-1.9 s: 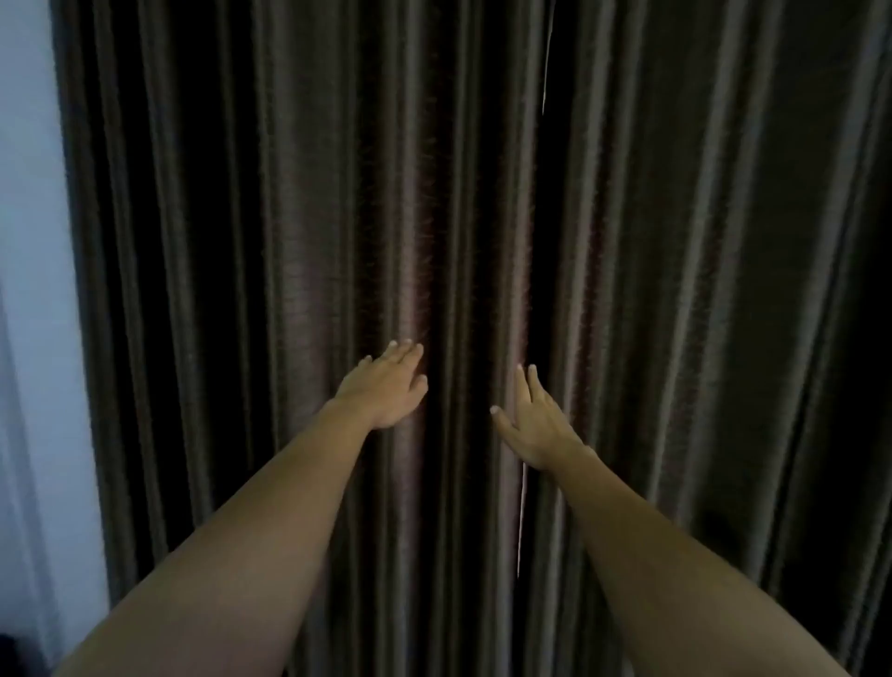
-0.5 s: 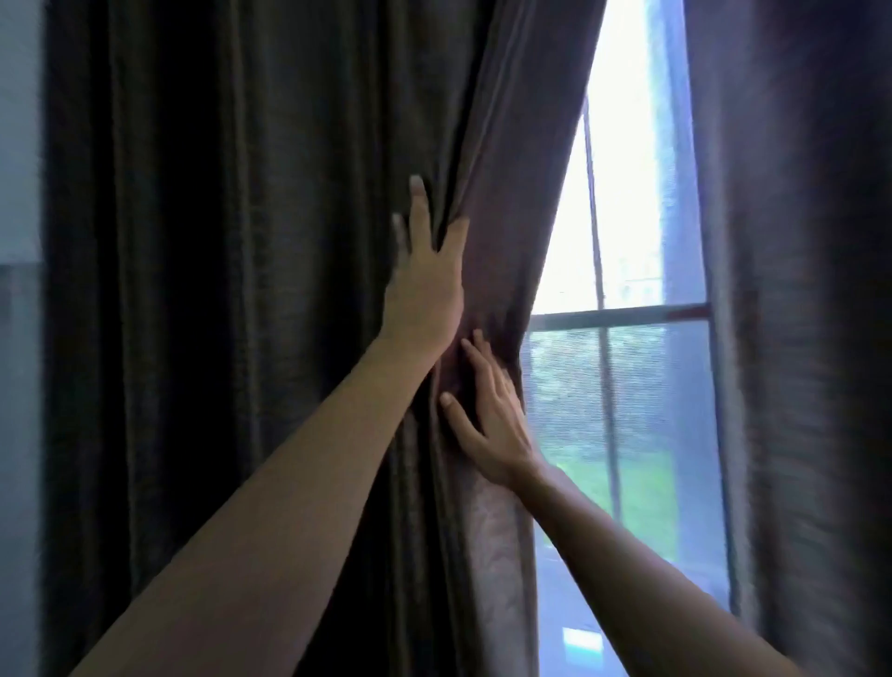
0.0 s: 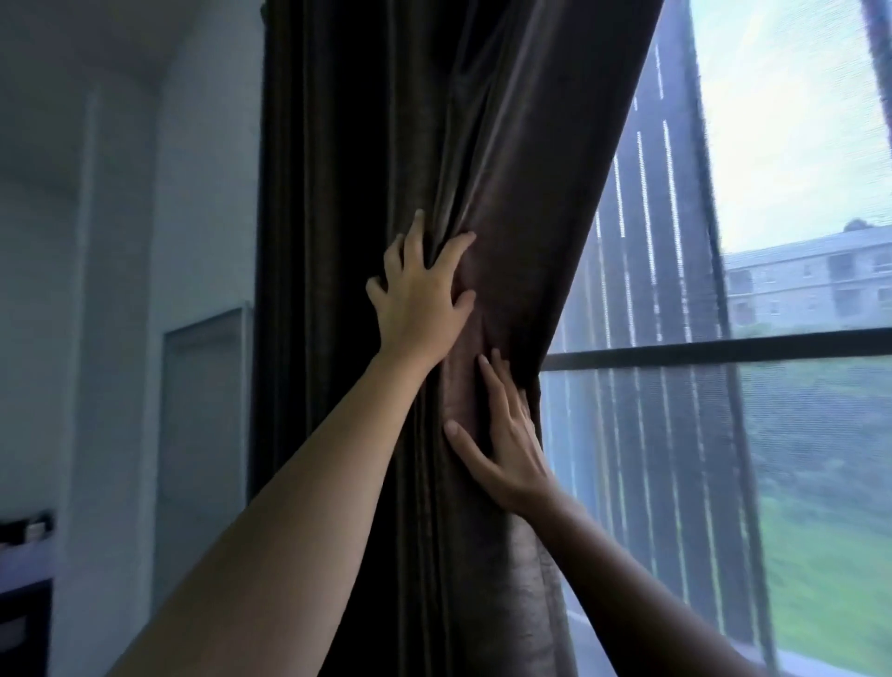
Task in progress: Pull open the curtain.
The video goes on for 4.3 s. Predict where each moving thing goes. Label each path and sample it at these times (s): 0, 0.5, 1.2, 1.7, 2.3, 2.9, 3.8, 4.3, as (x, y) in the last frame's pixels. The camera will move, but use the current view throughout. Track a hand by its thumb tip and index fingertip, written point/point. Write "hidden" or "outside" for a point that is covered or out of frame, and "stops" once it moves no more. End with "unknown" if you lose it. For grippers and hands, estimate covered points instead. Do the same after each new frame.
dark brown curtain panel: (418, 349) (333, 341) (316, 380) (322, 379) (415, 364) stops
left hand: (469, 291)/(463, 232) (332, 311)/(304, 251) (295, 335)/(280, 328) (314, 290)/(285, 227) (587, 212)/(571, 168) outside unknown
right hand: (444, 421)/(478, 350) (308, 404)/(340, 352) (281, 428)/(307, 378) (340, 369)/(353, 313) (655, 320)/(693, 244) unknown

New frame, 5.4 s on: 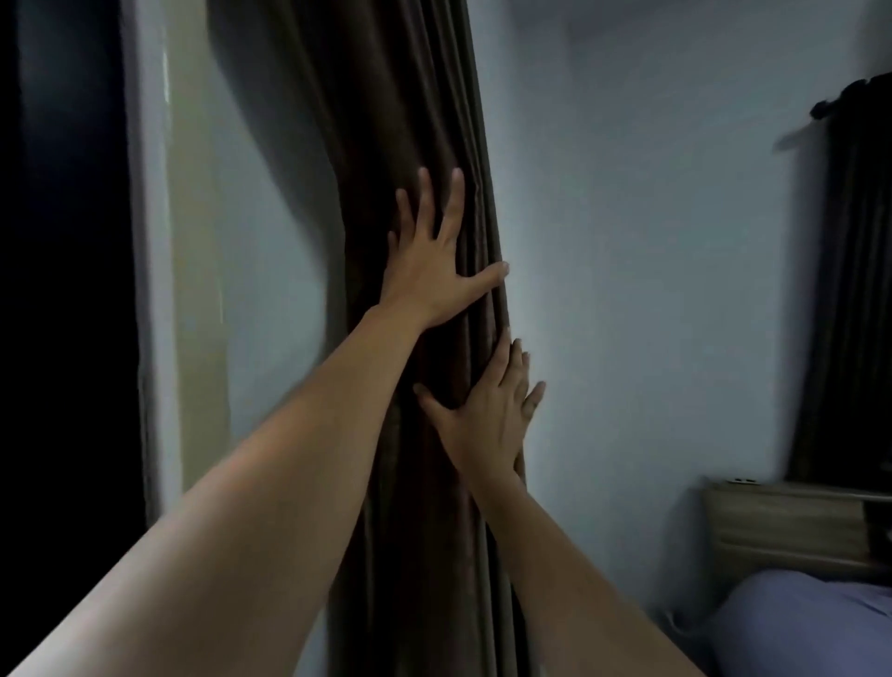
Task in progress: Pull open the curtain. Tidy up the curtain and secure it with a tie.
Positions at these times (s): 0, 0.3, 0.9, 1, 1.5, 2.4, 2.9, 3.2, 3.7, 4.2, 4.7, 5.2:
dark brown curtain panel: (432, 349) (450, 351) (496, 380) (502, 389) (462, 572) outside outside outside outside outside outside outside
left hand: (509, 268)/(451, 172) (501, 270)/(442, 179) (462, 259)/(406, 184) (448, 259)/(380, 189) (271, 478)/(316, 433) outside outside outside outside outside outside outside
right hand: (418, 376)/(514, 325) (423, 376)/(501, 319) (405, 418)/(478, 339) (419, 440)/(486, 352) (515, 543)/(429, 475) outside outside outside outside outside outside outside

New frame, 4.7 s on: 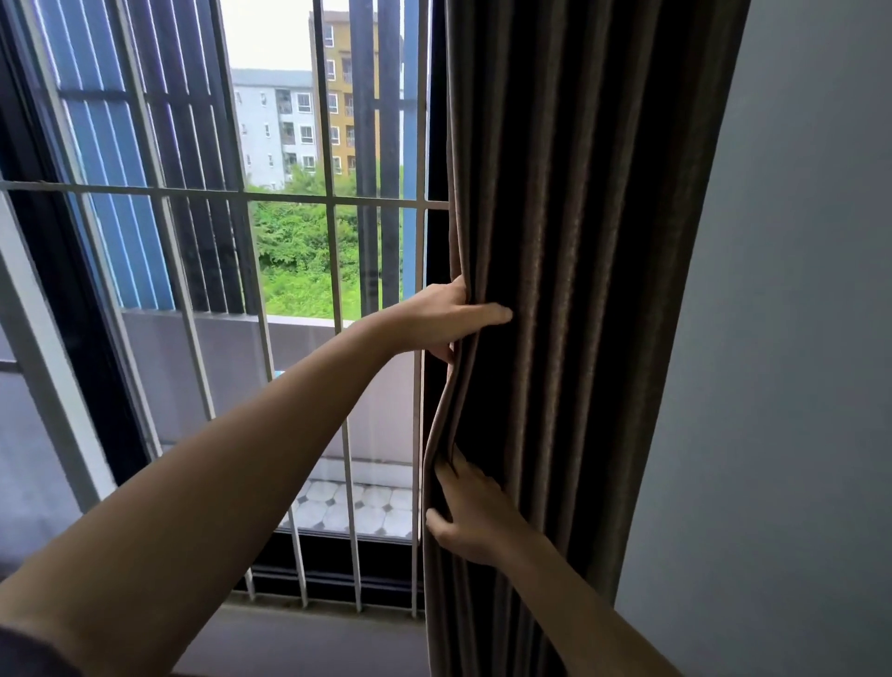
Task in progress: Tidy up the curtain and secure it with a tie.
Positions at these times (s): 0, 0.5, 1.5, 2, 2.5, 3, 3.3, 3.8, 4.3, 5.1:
dark brown curtain panel: (557, 300) (552, 271) (559, 298) (568, 289) (570, 296) (573, 304) (583, 303) (584, 296) (578, 304) (588, 305)
left hand: (504, 313)/(499, 310) (457, 278)/(467, 291) (483, 290)/(489, 292) (495, 279)/(490, 292) (493, 283)/(489, 292) (504, 280)/(505, 280) (546, 285)/(536, 280) (517, 287)/(521, 281) (515, 285)/(520, 272) (543, 300)/(544, 263)
right hand: (426, 506)/(426, 446) (486, 354)/(493, 320) (441, 499)/(451, 419) (496, 397)/(506, 351) (498, 386)/(508, 328) (481, 497)/(478, 428) (478, 505)/(471, 440) (543, 350)/(556, 303) (505, 482)/(502, 415) (606, 349)/(711, 297)

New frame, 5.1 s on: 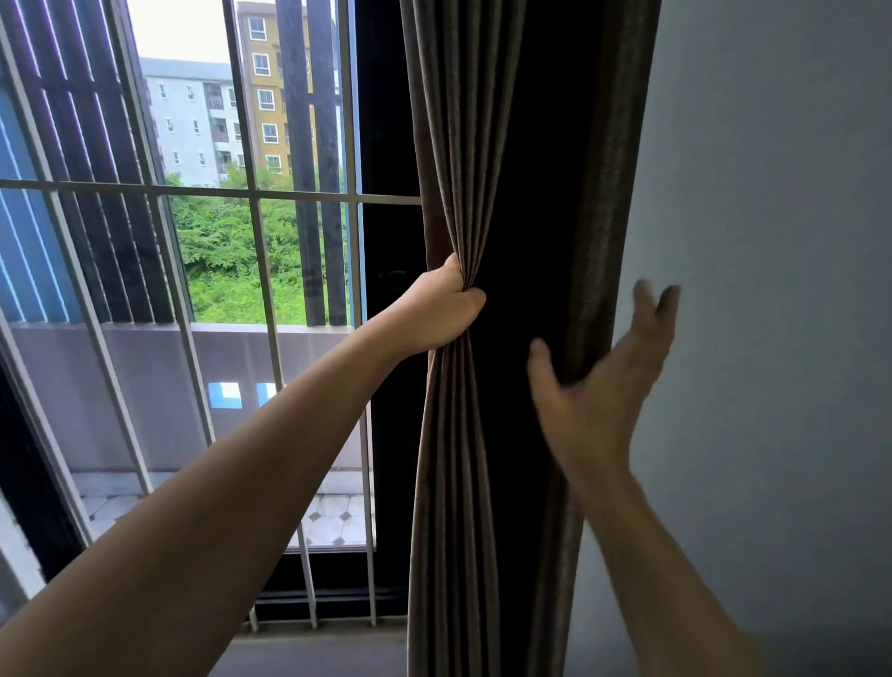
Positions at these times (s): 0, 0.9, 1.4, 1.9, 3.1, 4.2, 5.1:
dark brown curtain panel: (523, 293) (485, 285) (487, 279) (480, 260) (468, 254) (580, 295) (643, 303)
brown fabric curtain tieback: hidden hidden (510, 433) (510, 433) (510, 433) (510, 433) (488, 485)
left hand: (478, 290)/(479, 254) (482, 293)/(481, 257) (517, 300)/(493, 266) (466, 303)/(479, 304) (433, 300)/(437, 296) (469, 338)/(467, 329) (482, 428)/(481, 438)
right hand: (540, 335)/(632, 280) (477, 452)/(476, 380) (446, 469)/(453, 398) (521, 264)/(506, 248) (515, 265)/(454, 272) (555, 367)/(567, 323) (612, 348)/(618, 308)

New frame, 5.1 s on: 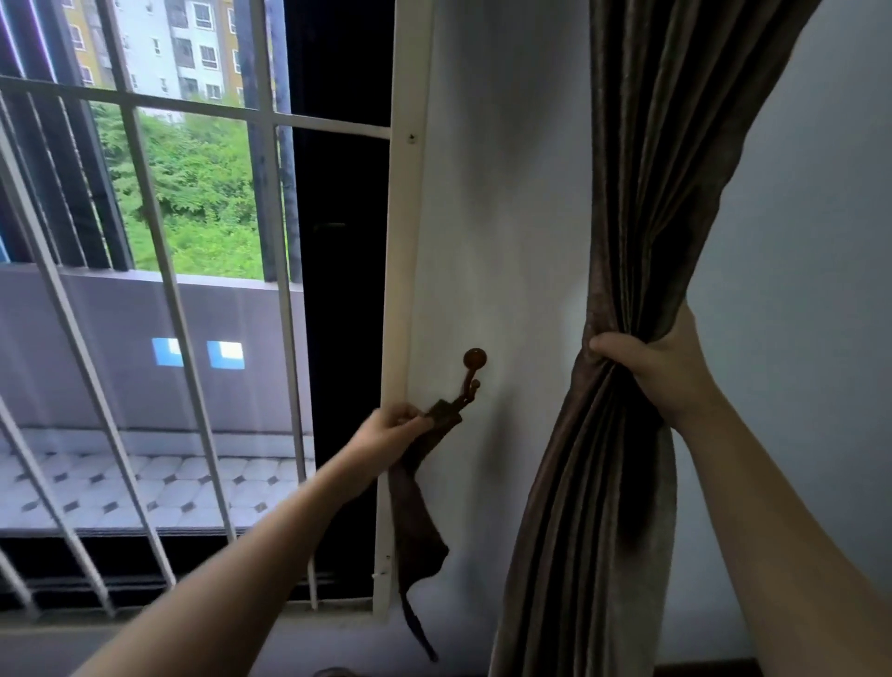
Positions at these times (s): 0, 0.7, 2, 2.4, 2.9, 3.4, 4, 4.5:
dark brown curtain panel: (634, 286) (444, 286) (410, 205) (417, 210) (411, 254) (444, 264) (428, 262) (422, 263)
brown fabric curtain tieback: (415, 516) (161, 568) (490, 624) (442, 506) (456, 469) (410, 530) (386, 514) (380, 502)
left hand: (431, 420)/(430, 431) (359, 418)/(311, 435) (465, 375)/(372, 351) (437, 352)/(351, 323) (441, 355)/(369, 339) (420, 399)/(422, 350) (404, 379)/(417, 351) (384, 377)/(368, 378)
right hand: (590, 342)/(602, 289) (399, 352)/(450, 271) (352, 246)/(401, 227) (361, 252)/(403, 233) (466, 410)/(462, 356) (462, 346)/(427, 363) (456, 331)/(415, 337) (462, 331)/(410, 339)

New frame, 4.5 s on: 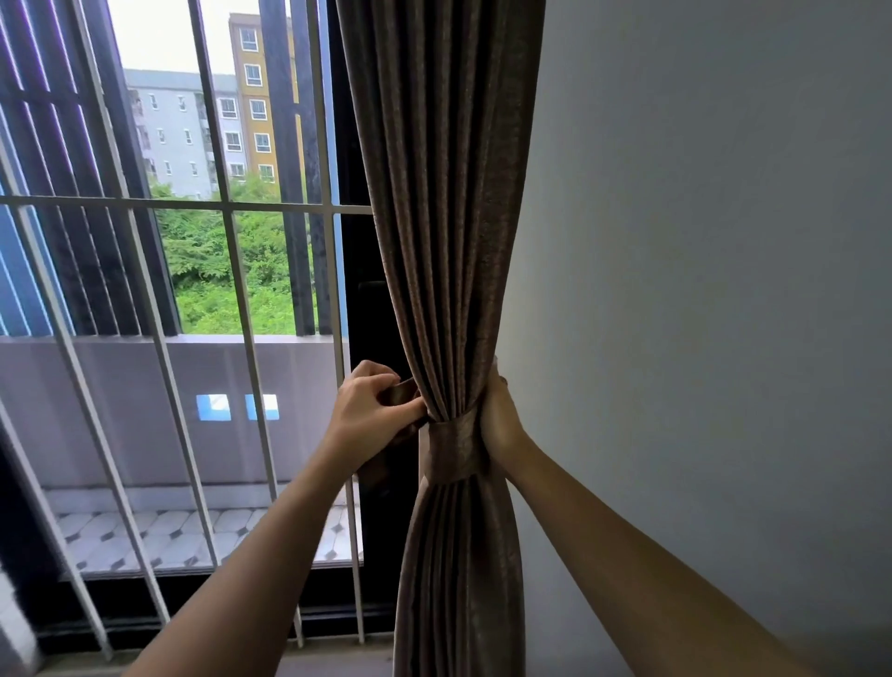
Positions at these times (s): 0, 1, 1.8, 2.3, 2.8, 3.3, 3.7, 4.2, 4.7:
dark brown curtain panel: (449, 307) (434, 307) (427, 312) (422, 311) (422, 311) (423, 311) (422, 315) (407, 312) (411, 317)
brown fabric curtain tieback: (449, 449) (441, 429) (430, 416) (431, 425) (443, 409) (459, 419) (471, 415) (453, 417) (457, 418)
left hand: (425, 399)/(412, 402) (363, 424)/(351, 423) (347, 418)/(322, 425) (360, 450)/(336, 465) (443, 428)/(449, 449) (439, 403)/(415, 413) (449, 424)/(460, 407) (421, 425)/(439, 394) (435, 425)/(451, 396)
right hand: (485, 358)/(443, 368) (423, 451)/(445, 387) (419, 435)/(441, 382) (462, 446)/(456, 405) (484, 457)/(448, 409) (508, 421)/(501, 417) (519, 401)/(513, 392) (507, 408)/(501, 395) (501, 409)/(492, 407)

